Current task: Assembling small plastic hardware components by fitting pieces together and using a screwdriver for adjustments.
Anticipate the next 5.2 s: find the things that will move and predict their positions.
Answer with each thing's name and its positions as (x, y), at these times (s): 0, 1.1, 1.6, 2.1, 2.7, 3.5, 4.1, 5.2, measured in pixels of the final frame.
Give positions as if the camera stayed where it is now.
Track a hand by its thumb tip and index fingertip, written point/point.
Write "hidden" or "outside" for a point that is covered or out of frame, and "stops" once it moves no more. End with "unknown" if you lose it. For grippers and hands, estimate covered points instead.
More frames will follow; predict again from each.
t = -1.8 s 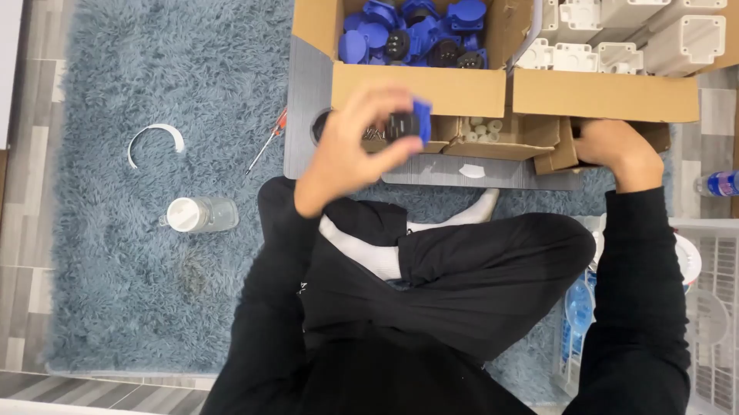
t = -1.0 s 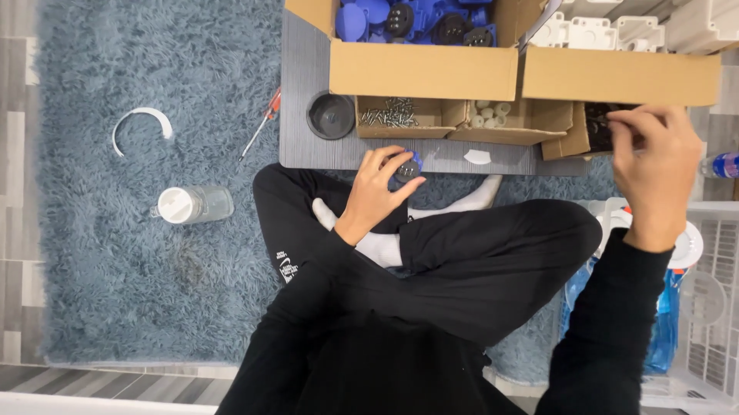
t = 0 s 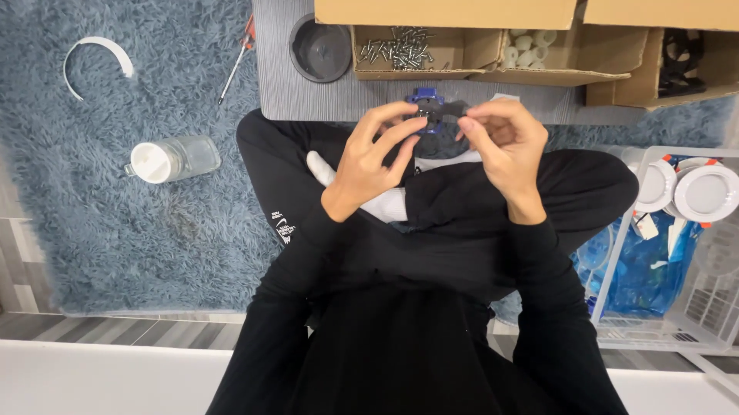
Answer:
blue socket with black terminal back: (425, 110) (424, 123) (423, 126) (422, 124) (422, 123) (430, 129) (428, 147) (392, 150)
black rubber gasket: (441, 115) (423, 120) (423, 122) (422, 120) (421, 120) (430, 129) (429, 150) (392, 152)
left hand: (416, 133)/(427, 118) (408, 131)/(415, 129) (407, 132)/(416, 129) (407, 135)/(411, 134) (410, 149)/(403, 141) (429, 148)/(418, 112) (409, 146)/(410, 127) (371, 144)/(376, 148)
right hand: (464, 120)/(469, 110) (436, 133)/(435, 128) (434, 130)/(435, 126) (437, 131)/(433, 132) (440, 143)/(436, 141) (452, 124)/(453, 113) (445, 137)/(446, 134) outside

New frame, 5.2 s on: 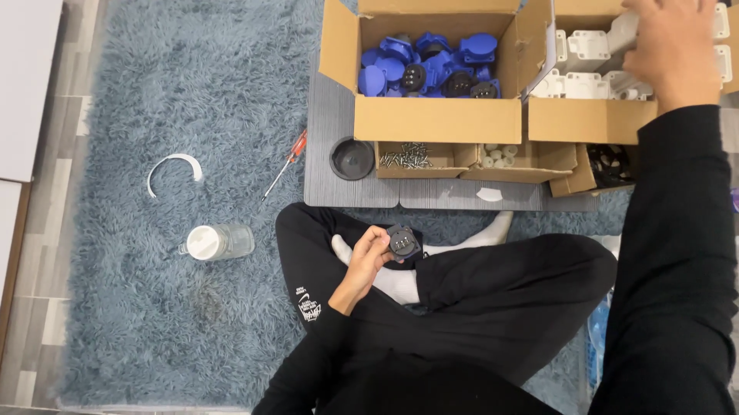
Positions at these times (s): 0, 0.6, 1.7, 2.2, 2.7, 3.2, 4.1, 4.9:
blue socket with black terminal back: (402, 242) (403, 238) (420, 257) (424, 256) (423, 257) (413, 262) (399, 257) (404, 262)
white plastic housing: hidden (611, 165) (438, 250) (442, 255) (439, 257) (415, 258) (400, 252) (405, 256)
left hand: (385, 237)/(388, 241) (394, 234)/(403, 215) (430, 276)/(424, 234) (425, 274)/(428, 237) (427, 277)/(431, 238) (424, 267)/(418, 224) (408, 257)/(400, 232) (414, 263)/(407, 237)
right hand: (640, 51)/outside (599, 179)/(632, 137) (423, 272)/(434, 226) (419, 274)/(431, 230) (417, 275)/(429, 235) (408, 278)/(419, 234) (485, 149)/(503, 166) (489, 151)/(497, 141)

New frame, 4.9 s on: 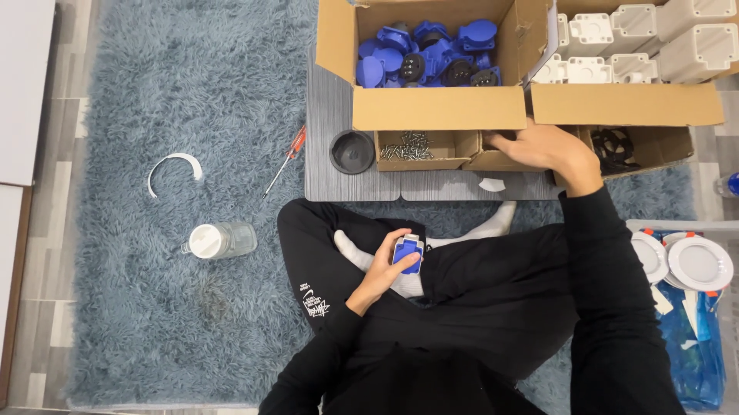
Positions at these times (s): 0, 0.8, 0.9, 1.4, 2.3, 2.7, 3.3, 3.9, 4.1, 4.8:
blue socket with black terminal back: (406, 256) (404, 248) (406, 248) (406, 249) (419, 262) (417, 265) (416, 268) (413, 268) stops
small white threaded plug: hidden (475, 218) (460, 227) (431, 243) hidden hidden hidden (429, 247) stops
left hand: (417, 256)/(409, 231) (417, 256)/(408, 221) (418, 256)/(408, 223) (416, 254)/(408, 228) (433, 270)/(412, 231) (435, 275)/(417, 235) stops
right hand: (490, 139)/(497, 130) (474, 224)/(475, 214) (460, 234)/(458, 222) (433, 249)/(430, 238) (431, 237)/(427, 248) (436, 238)/(438, 260) (435, 242)/(432, 259) (434, 245)/(431, 264) stops

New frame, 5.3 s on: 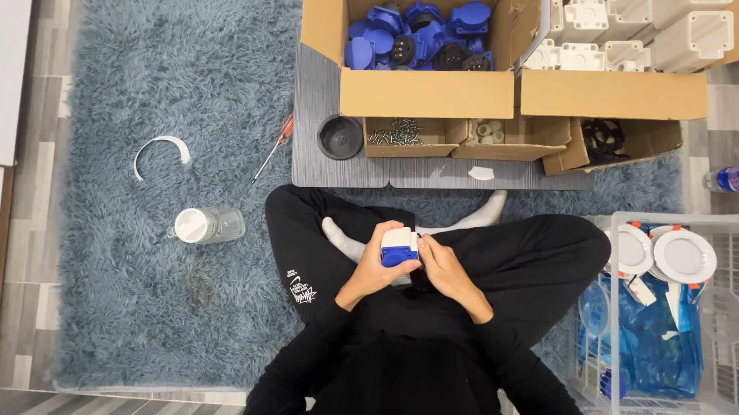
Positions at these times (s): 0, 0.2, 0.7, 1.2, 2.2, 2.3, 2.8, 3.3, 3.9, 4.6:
blue socket with black terminal back: (398, 256) (398, 255) (397, 251) (407, 206) (416, 173) stops
white plastic housing: (397, 239) (397, 239) (396, 237) (401, 200) (413, 177) stops
orange-handled screwdriver: (276, 145) (276, 145) (276, 145) (276, 145) (276, 145) (276, 145) (276, 145) (280, 145) (273, 137) (371, 243)
left hand: (420, 266)/(401, 228) (420, 267)/(403, 228) (417, 264)/(402, 224) (420, 221)/(402, 184) (416, 196)/(390, 162) (406, 208)/(384, 180) (274, 153)/(269, 146) (294, 138)/(276, 134) (278, 134)/(272, 135) (371, 240)/(371, 233)
right hand: (421, 240)/(420, 261) (421, 240)/(422, 261) (424, 238)/(424, 260) (418, 237)/(425, 249) (408, 243)/(420, 251) (409, 245)/(421, 251) (411, 246)/(422, 251) (410, 247)/(422, 255) (409, 249)/(422, 257) (431, 276)/(435, 222)

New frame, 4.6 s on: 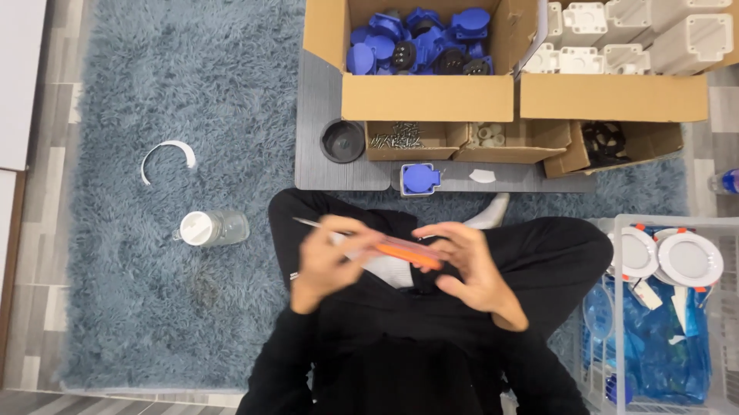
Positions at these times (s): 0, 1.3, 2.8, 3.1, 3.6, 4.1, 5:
orange-handled screwdriver: (375, 244) (457, 126) (495, 209) (491, 210) (486, 211) (507, 202) (468, 127)
small metal screw: hidden hidden (396, 191) (390, 193) (389, 193) (402, 213) (428, 160)
left hand: (375, 241)/(375, 235) (390, 237)/(390, 232) (395, 198)/(400, 186) (387, 199)/(388, 190) (383, 191)/(387, 186) (402, 217)/(401, 211) (435, 190)/(418, 168)
right hand: (433, 277)/(438, 223) (474, 142)/(485, 131) (534, 221)/(558, 211) (533, 221)/(556, 211) (524, 220)/(544, 214) (556, 201)/(590, 179) (496, 106)/(528, 79)

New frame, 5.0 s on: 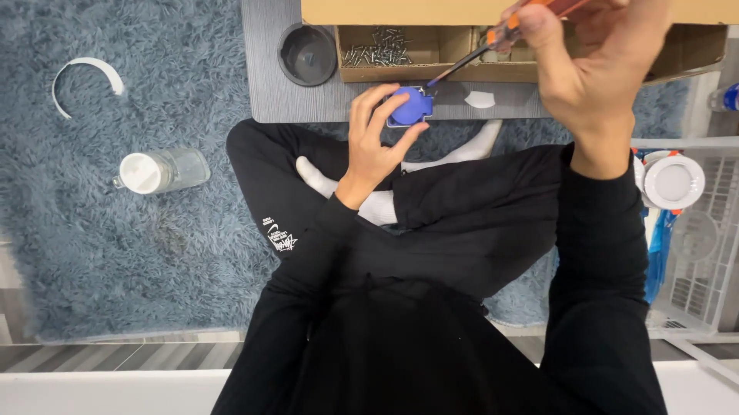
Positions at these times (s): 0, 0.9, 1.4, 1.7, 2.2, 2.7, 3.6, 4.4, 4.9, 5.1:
orange-handled screwdriver: (491, 43) (465, 33) (457, 41) (456, 43) (456, 52) (456, 42) (456, 53) (452, 67) (457, 77) (453, 69)
right hand: (523, 8)/outside outside (466, 37)/outside (449, 2)/outside (486, 46)/outside (426, 9)/outside (427, 8)/outside (442, 39)/outside (507, 73)/(500, 26) (477, 69)/(494, 21)

